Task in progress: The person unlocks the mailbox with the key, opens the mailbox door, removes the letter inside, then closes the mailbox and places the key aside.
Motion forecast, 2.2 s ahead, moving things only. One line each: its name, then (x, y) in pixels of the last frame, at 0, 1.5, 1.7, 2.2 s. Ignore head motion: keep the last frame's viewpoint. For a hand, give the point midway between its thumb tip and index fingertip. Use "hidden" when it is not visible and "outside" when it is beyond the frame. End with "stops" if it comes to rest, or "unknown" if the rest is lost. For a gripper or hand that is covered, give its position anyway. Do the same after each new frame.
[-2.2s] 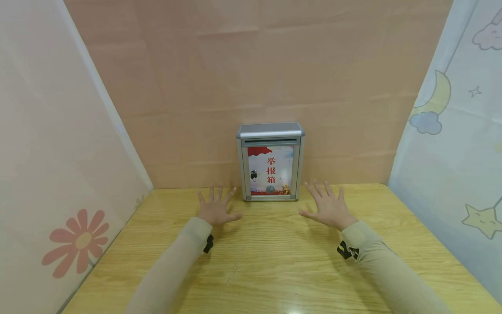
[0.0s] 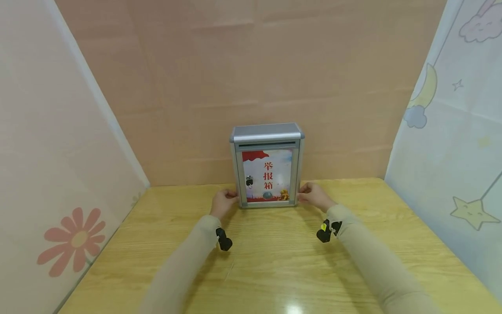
right hand: (303, 195) (303, 196) (305, 197) (265, 188)

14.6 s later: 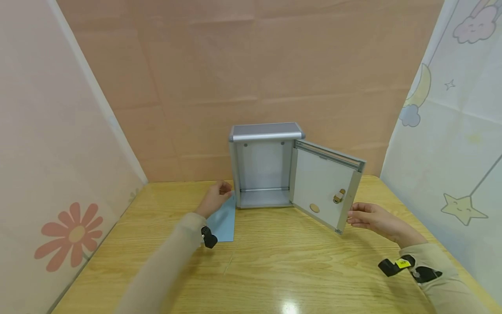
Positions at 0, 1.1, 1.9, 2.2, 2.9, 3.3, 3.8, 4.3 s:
black-headed keys: hidden hidden hidden hidden (323, 209) (302, 211) (276, 207) (259, 197)
right hand: (357, 215) (353, 218) (326, 228) (332, 224) (327, 212) (311, 215) (284, 212) (265, 205)

